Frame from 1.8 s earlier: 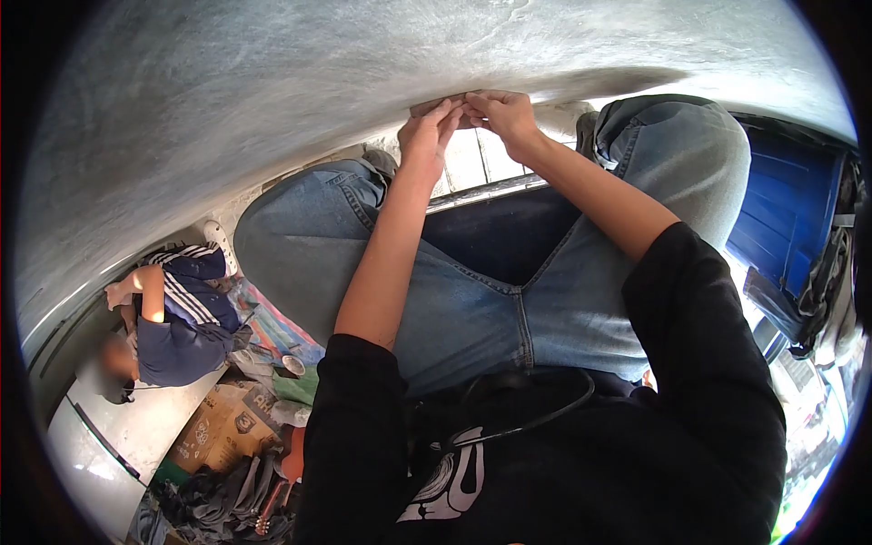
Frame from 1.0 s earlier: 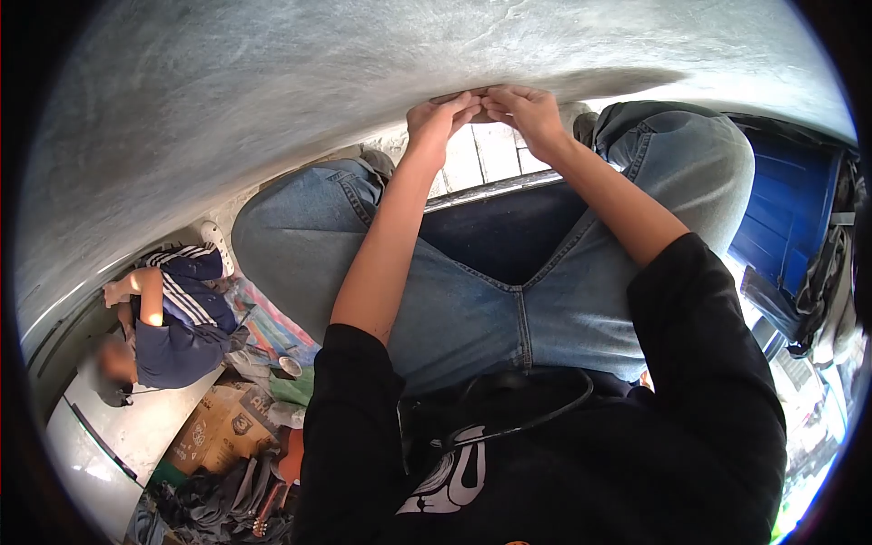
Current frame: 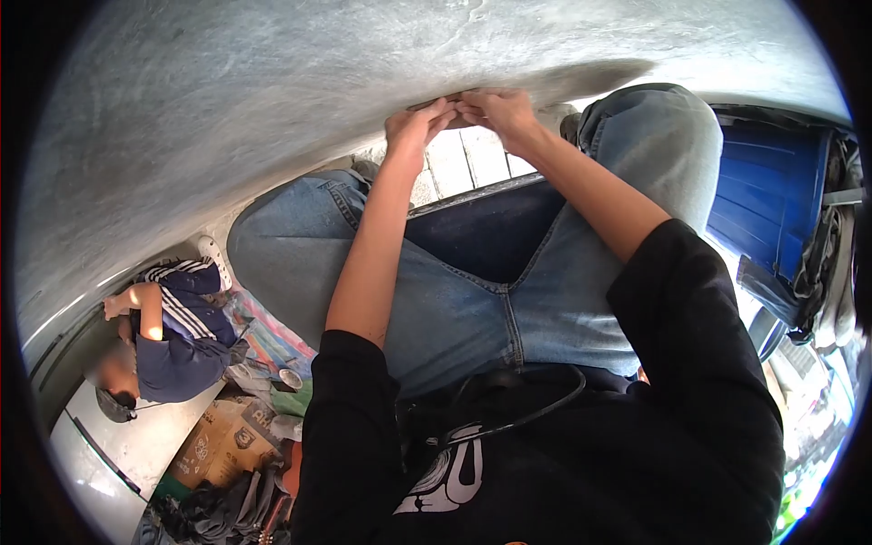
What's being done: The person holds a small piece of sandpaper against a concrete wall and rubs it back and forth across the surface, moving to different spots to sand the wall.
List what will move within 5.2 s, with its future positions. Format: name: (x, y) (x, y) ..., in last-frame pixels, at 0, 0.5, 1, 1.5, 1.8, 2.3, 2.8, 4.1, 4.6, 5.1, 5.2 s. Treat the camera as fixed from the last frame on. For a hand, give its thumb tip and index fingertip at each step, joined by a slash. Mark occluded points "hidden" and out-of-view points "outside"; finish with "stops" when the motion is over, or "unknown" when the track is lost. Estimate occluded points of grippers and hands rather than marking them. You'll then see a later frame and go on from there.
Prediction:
left hand: (443, 101)/(442, 103) (453, 100)/(452, 100) (438, 101)/(435, 103) (430, 101)/(425, 101) (457, 98)/(454, 99) (428, 105)/(425, 105) (429, 104)/(425, 104) (442, 102)/(444, 103) (454, 100)/(453, 102) (427, 106)/(424, 107) (441, 102)/(439, 103)
right hand: (466, 93)/(463, 100) (477, 93)/(471, 98) (462, 96)/(456, 99) (451, 96)/(445, 99) (483, 92)/(474, 94) (451, 101)/(446, 104) (449, 100)/(444, 101) (463, 95)/(458, 100) (480, 94)/(474, 99) (448, 102)/(443, 106) (466, 98)/(461, 102)

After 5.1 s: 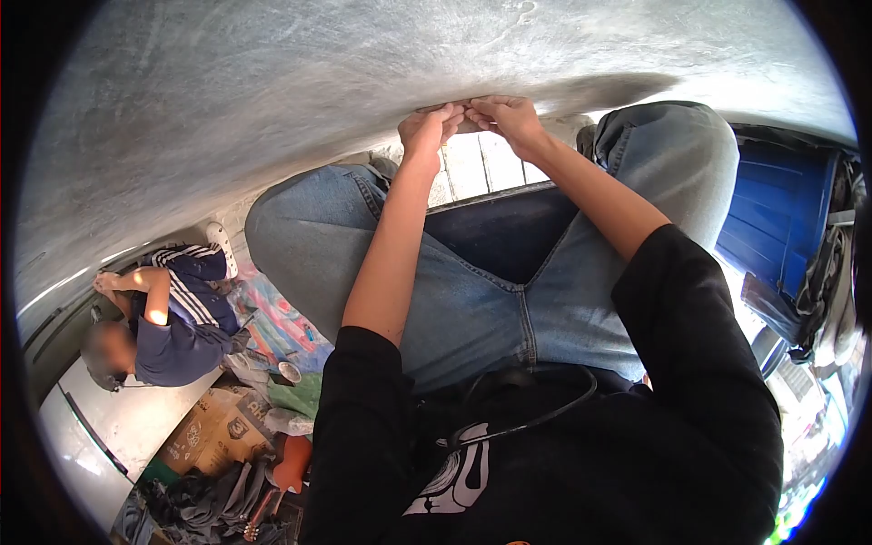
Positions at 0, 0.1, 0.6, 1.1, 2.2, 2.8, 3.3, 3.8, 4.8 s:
small brown sandpaper piece: (465, 112) (481, 110) (460, 110) (479, 107) (480, 103) (467, 108) (462, 104) (486, 101) (466, 104)
left hand: (455, 105)/(452, 106) (469, 103)/(467, 104) (448, 104)/(446, 104) (471, 100)/(467, 102) (465, 97)/(463, 98) (456, 98)/(454, 99) (451, 96)/(449, 101) (474, 95)/(473, 98) (453, 98)/(451, 98)
right hand: (476, 103)/(470, 107) (494, 101)/(488, 105) (471, 100)/(466, 105) (492, 95)/(487, 101) (493, 94)/(487, 97) (483, 97)/(476, 101) (474, 94)/(468, 100) (499, 91)/(494, 94) (481, 97)/(474, 98)

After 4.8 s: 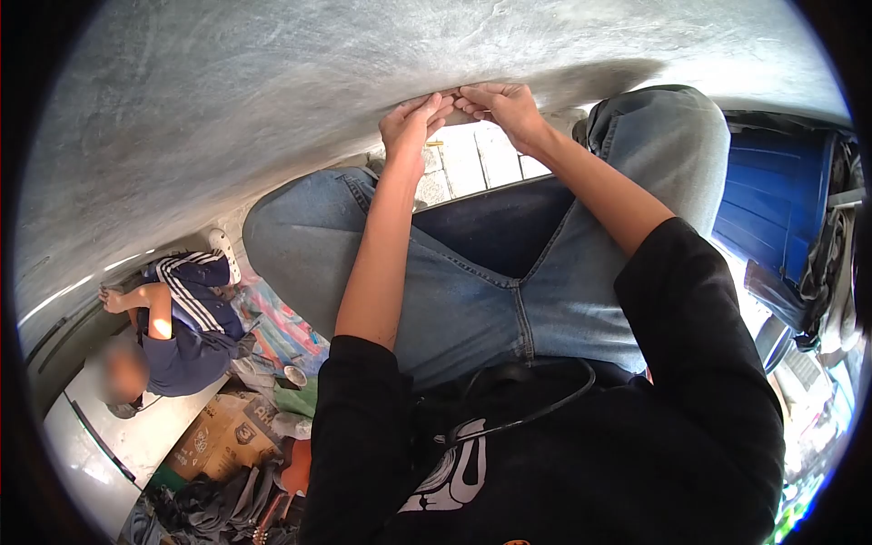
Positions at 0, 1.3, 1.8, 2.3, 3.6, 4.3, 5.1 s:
small brown sandpaper piece: (454, 102) (452, 103) (458, 99) (487, 91) stops
left hand: (440, 97)/(439, 98) (436, 96)/(435, 97) (443, 93)/(445, 93) (470, 88)/(472, 88) (471, 87)/(469, 89) (477, 88)/(475, 89) (465, 88)/(471, 90)
right hand: (468, 95)/(462, 97) (464, 92)/(457, 96) (471, 89)/(465, 91) (501, 83)/(494, 85) stops

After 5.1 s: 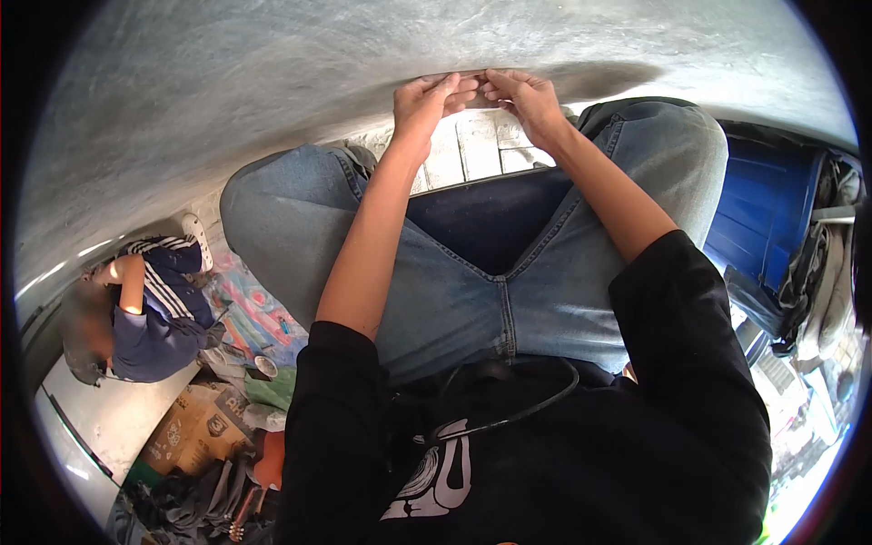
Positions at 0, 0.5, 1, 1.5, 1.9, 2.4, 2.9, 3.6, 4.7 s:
small brown sandpaper piece: (480, 86) (485, 84) (443, 92) (461, 98) (441, 113) (452, 112) (451, 116) (451, 120) (447, 91)
left hand: (458, 76)/(463, 79) (467, 75)/(471, 79) (429, 83)/(432, 85) (444, 91)/(449, 93) (422, 103)/(429, 110) (440, 105)/(445, 110) (441, 108)/(447, 115) (428, 113)/(433, 124) (435, 92)/(439, 90)
right hand: (490, 74)/(485, 81) (499, 75)/(495, 78) (460, 82)/(454, 88) (473, 85)/(469, 90) (457, 102)/(450, 106) (458, 98)/(467, 114) (467, 103)/(470, 117) (467, 104)/(467, 115) (464, 85)/(460, 89)

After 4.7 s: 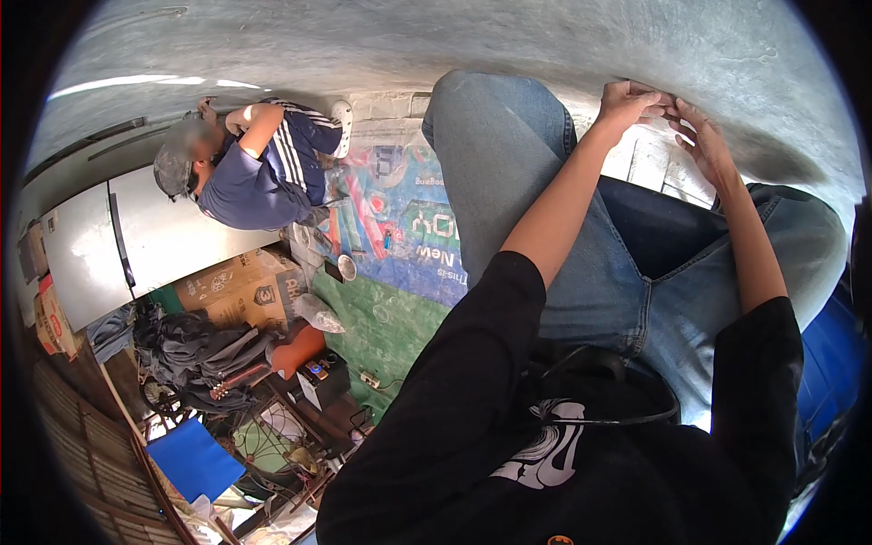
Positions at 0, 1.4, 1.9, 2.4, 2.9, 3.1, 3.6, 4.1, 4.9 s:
small brown sandpaper piece: (665, 101) (665, 83) stops
left hand: (658, 96)/(658, 96) (669, 82)/(669, 83) stops

